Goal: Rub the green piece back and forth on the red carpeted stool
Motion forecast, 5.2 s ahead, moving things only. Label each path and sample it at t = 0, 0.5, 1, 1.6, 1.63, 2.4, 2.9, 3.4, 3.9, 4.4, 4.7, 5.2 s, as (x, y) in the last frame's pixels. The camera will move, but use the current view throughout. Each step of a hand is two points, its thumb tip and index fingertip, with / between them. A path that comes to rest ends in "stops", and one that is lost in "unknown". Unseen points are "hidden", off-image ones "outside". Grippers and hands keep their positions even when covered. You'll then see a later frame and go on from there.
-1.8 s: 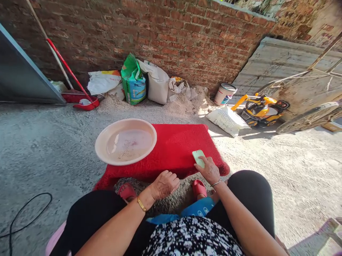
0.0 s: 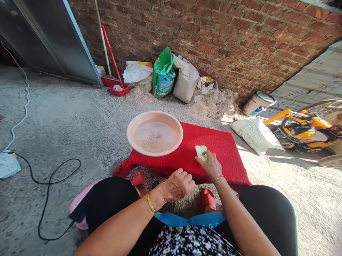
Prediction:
light green scrub brush: (201, 152) (213, 149) (225, 141) (203, 131) (207, 132) (221, 146) (223, 148) (215, 145) (206, 143) (232, 139) (194, 127) (215, 128)
left hand: (195, 186)/(189, 187) (193, 175)/(189, 174) (182, 162)/(183, 154) (182, 160)/(183, 154) (182, 160)/(183, 154) (181, 162)/(182, 155) (186, 156)/(193, 146) (192, 164)/(193, 161) (193, 171)/(194, 157) (186, 164)/(187, 153) stops
right hand: (196, 157)/(202, 155) (210, 155)/(215, 152) (221, 145)/(224, 144) (201, 137)/(204, 132) (205, 137)/(208, 133) (221, 151)/(221, 147) (223, 154)/(220, 147) unknown

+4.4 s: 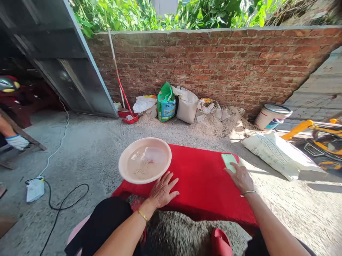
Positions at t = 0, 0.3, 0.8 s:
light green scrub brush: (230, 162) (188, 150) (211, 150)
right hand: (227, 168)/(231, 163) (186, 156)/(189, 151) (209, 156)/(213, 152)

